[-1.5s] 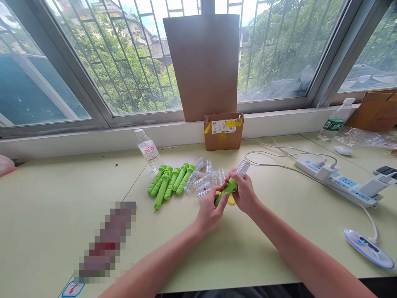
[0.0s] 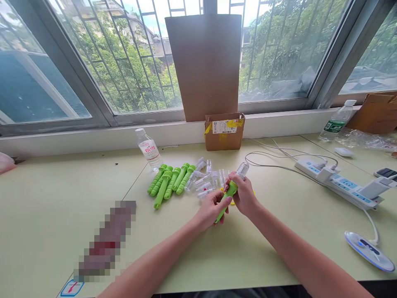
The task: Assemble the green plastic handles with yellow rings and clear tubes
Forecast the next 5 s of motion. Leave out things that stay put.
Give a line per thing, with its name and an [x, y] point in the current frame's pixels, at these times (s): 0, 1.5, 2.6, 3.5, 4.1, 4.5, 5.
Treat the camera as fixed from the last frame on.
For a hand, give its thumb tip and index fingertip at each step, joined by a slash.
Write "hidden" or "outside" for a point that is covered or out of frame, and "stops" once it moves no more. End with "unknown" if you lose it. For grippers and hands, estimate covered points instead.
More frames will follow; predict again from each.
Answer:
green plastic handle: [226, 204] [223, 197] [227, 195] [229, 199] [229, 202] [228, 201] [229, 207]
clear plastic tube: [242, 171] [243, 174] [244, 180] [242, 184] [243, 185] [243, 185] [245, 188]
left hand: [232, 197]/[230, 203] [224, 187]/[227, 205] [233, 199]/[226, 207] [226, 206]/[225, 207] [232, 215]/[225, 216] [228, 209]/[224, 212] [237, 220]/[228, 220]
right hand: [228, 176]/[233, 179] [240, 164]/[236, 173] [239, 169]/[243, 175] [237, 172]/[242, 181] [238, 175]/[244, 182] stops

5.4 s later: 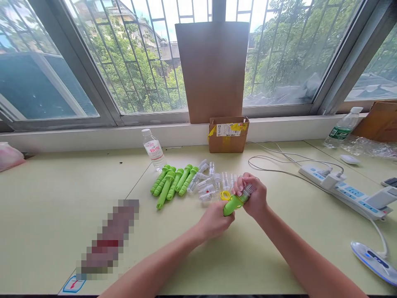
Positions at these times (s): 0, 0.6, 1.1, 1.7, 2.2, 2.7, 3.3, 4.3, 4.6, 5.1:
green plastic handle: [230, 207] [231, 208] [227, 222] [230, 207] [232, 213] [225, 217] [229, 209] [230, 208] [230, 206] [231, 198]
clear plastic tube: [247, 191] [249, 191] [248, 194] [247, 192] [248, 194] [246, 194] [246, 196] [245, 194] [243, 192] [245, 167]
left hand: [233, 216]/[227, 218] [233, 220]/[226, 219] [242, 232]/[230, 230] [230, 215]/[225, 216] [243, 226]/[232, 226] [238, 224]/[228, 225] [230, 213]/[228, 217] [231, 215]/[225, 218] [230, 212]/[228, 216] [236, 209]/[232, 199]
right hand: [243, 179]/[249, 187] [243, 179]/[249, 188] [243, 181]/[249, 190] [243, 180]/[247, 188] [242, 182]/[249, 191] [242, 183]/[248, 192] [242, 183]/[247, 193] [241, 182]/[246, 192] [240, 180]/[243, 190] [230, 178]/[235, 175]

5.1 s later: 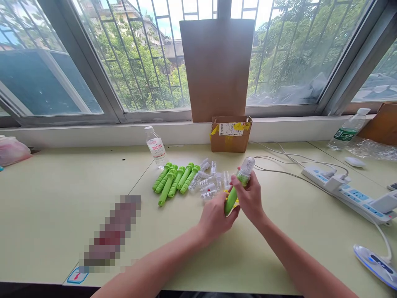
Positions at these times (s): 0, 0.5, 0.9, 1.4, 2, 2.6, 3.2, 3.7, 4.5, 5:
green plastic handle: [233, 197] [270, 197] [269, 197] [265, 197] stops
clear plastic tube: [247, 166] [261, 169] [257, 171] stops
left hand: [237, 208]/[233, 199] [235, 212]/[234, 207] [235, 212]/[235, 209] [235, 212]/[235, 209] [235, 212]/[235, 209] [232, 206]/[231, 204] [218, 197]/[217, 193] [222, 201]/[218, 199] [223, 199]/[219, 193] [224, 193]/[214, 190]
right hand: [232, 177]/[237, 174] [258, 177]/[262, 178] [257, 179]/[260, 176] [252, 174]/[255, 172] [263, 174]/[259, 176] [263, 173]/[260, 174] [266, 171]/[263, 172] [263, 172]/[261, 172] stops

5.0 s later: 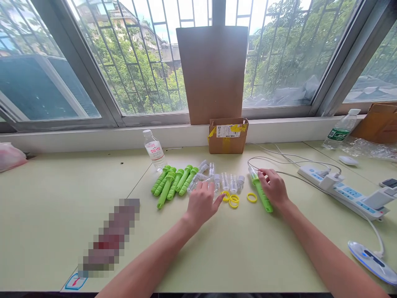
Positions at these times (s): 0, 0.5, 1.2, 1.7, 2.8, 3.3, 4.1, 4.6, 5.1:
green plastic handle: [183, 179] [183, 179] [186, 173] [185, 172] [217, 172] [224, 178] stops
yellow ring: [252, 198] [252, 198] [252, 198] [252, 198] [252, 198] [247, 197] [247, 197] [245, 190] [242, 182]
left hand: [222, 194]/[213, 191] [189, 177]/[188, 178] [190, 183]/[190, 182] [189, 176]/[190, 175] [210, 186]/[215, 176] [214, 191]/[222, 183] stops
right hand: [259, 174]/[257, 173] [258, 174]/[256, 173] [258, 174]/[256, 173] [256, 175]/[255, 173] [219, 208]/[214, 205] [245, 196]/[251, 202] [250, 198]/[253, 204] [241, 195]/[245, 197] [244, 181]/[246, 184]

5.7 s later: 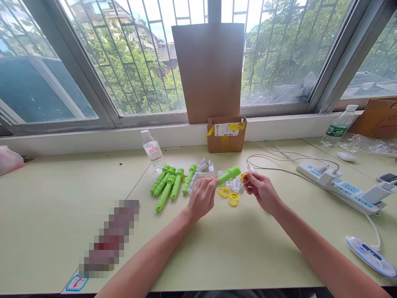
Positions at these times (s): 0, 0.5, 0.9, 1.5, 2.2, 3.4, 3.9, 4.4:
green plastic handle: [225, 177] [227, 186] [229, 186] [228, 185] stops
left hand: [214, 189]/[220, 182] [214, 192]/[220, 187] [222, 196]/[223, 188] [220, 193]/[221, 187] stops
right hand: [247, 174]/[243, 179] [244, 175]/[240, 180] [245, 175]/[241, 178] [244, 177]/[239, 176] [239, 185]/[244, 179] stops

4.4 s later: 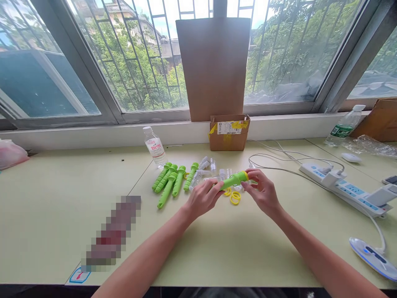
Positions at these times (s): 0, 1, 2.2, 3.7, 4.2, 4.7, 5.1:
green plastic handle: [231, 181] [227, 189] [228, 189] [227, 192] [226, 191] [227, 194] [228, 190]
yellow ring: [246, 175] [245, 180] stops
left hand: [221, 193]/[224, 185] [226, 196]/[223, 191] [225, 189]/[218, 194] [225, 186]/[229, 198] [232, 196]/[230, 200] [228, 192]/[231, 203] [232, 195]/[229, 198]
right hand: [243, 184]/[246, 180] [242, 186]/[245, 186] [240, 189]/[243, 187] [238, 191]/[245, 183] [236, 190]/[243, 186] [236, 192]/[245, 186] [237, 190]/[247, 186]

